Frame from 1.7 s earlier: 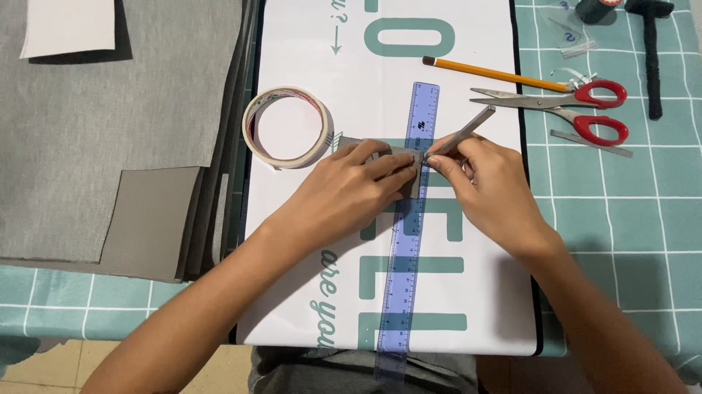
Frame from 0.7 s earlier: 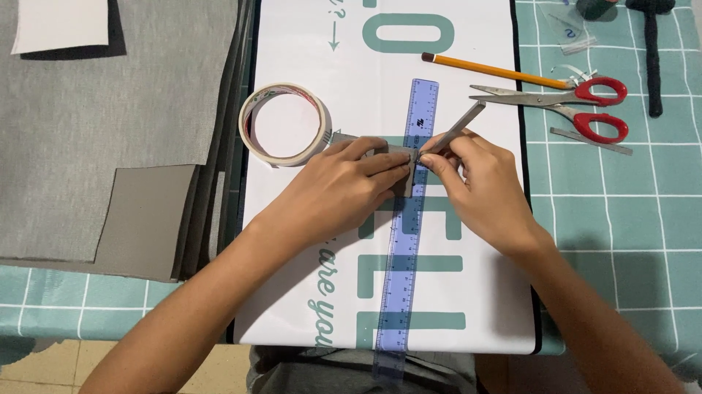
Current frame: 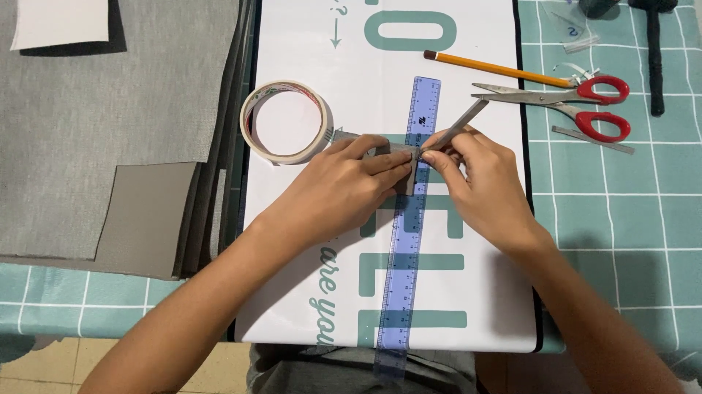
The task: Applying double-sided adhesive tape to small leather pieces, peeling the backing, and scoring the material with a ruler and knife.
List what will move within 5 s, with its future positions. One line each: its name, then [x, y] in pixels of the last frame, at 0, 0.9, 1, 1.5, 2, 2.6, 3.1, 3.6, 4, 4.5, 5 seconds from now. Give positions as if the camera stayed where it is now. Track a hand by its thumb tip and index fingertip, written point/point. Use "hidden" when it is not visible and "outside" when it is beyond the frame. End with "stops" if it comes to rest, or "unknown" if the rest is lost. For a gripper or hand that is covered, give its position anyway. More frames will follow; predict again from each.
metal pronged leather chisel: [454, 128] [453, 128] [453, 128] [449, 132] [450, 132] [451, 132] [448, 137] [446, 153] [447, 157] [454, 138] [456, 133]
right hand: [428, 150]/[427, 148] [430, 149]/[427, 148] [429, 149]/[426, 148] [425, 150]/[425, 148] [425, 150]/[424, 149] [426, 150]/[426, 150] [425, 152]/[423, 151] [423, 158]/[420, 157] [422, 163]/[420, 162] [428, 156]/[426, 154] [430, 154]/[426, 151]

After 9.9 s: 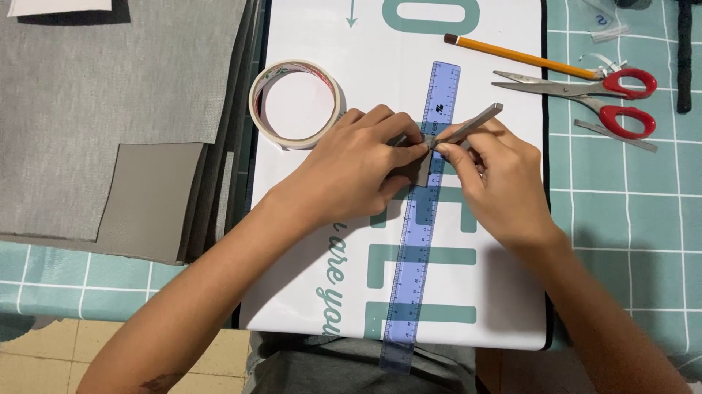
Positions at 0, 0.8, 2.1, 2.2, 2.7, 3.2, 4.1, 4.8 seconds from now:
metal pronged leather chisel: [467, 126] [467, 137] [484, 133] [479, 132] [471, 139] [469, 151] [466, 171] [497, 119]
right hand: [442, 140]/[440, 141] [440, 149]/[438, 147] [451, 147]/[448, 144] [446, 149]/[443, 146] [444, 152]/[441, 149] [440, 160]/[438, 156] [440, 175]/[439, 174] [465, 135]/[455, 130]

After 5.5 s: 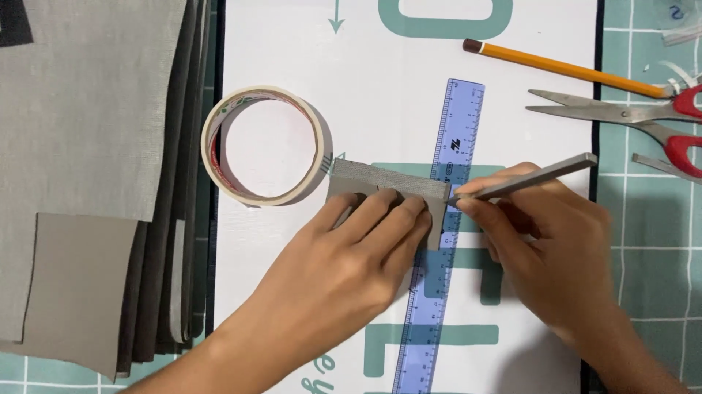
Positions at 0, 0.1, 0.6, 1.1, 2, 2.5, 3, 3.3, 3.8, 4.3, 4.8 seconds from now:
metal pronged leather chisel: [522, 181] [520, 179] [522, 175] [512, 188] [513, 183] [517, 183] [522, 180] [543, 174] [563, 174] [446, 310] [422, 348]
left hand: [405, 237]/[422, 209] [404, 228]/[420, 207] [404, 220]/[418, 202] [406, 228]/[412, 215] [403, 227]/[409, 224] [398, 227]/[404, 229] [398, 227]/[408, 227] [426, 226]/[427, 200] [405, 237]/[407, 170] [379, 248]/[373, 192] [360, 243]/[380, 214]
right hand: [465, 198]/[460, 201] [467, 196]/[462, 196] [467, 192]/[478, 217] [467, 196]/[459, 199] [466, 198]/[460, 200] [467, 199]/[464, 206] [472, 197]/[468, 195] [480, 196]/[479, 201] [528, 184]/[501, 193] [453, 323]/[431, 284] [458, 324]/[415, 289]

